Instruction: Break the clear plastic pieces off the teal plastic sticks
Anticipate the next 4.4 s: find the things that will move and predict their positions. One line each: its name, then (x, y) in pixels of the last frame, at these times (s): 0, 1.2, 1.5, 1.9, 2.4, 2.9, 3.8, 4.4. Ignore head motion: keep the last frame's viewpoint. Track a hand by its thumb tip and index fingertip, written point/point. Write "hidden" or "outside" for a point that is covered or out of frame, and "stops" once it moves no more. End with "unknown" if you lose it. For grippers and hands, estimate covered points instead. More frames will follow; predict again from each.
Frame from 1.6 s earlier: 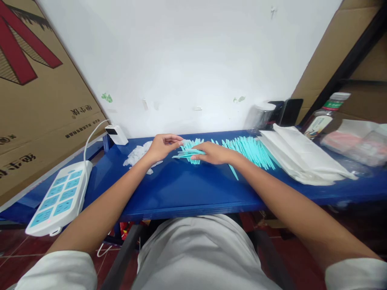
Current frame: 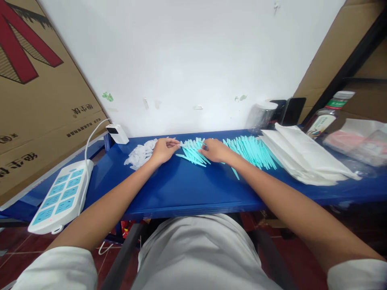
teal plastic stick with clear tip: hidden hidden hidden hidden (198, 146) (205, 141) (206, 142) hidden
left hand: (182, 146)/(181, 145) (189, 148)/(188, 145) (188, 144)/(186, 140) (186, 141)/(184, 140) (188, 144)/(186, 142) (186, 143)/(183, 144) (190, 145)/(184, 133) (199, 174)/(194, 143)
right hand: (200, 152)/(204, 152) (201, 143)/(208, 150) (201, 141)/(204, 149) (201, 141)/(198, 142) (197, 144)/(194, 145) (201, 139)/(201, 139) (199, 137)/(199, 135) (204, 149)/(212, 153)

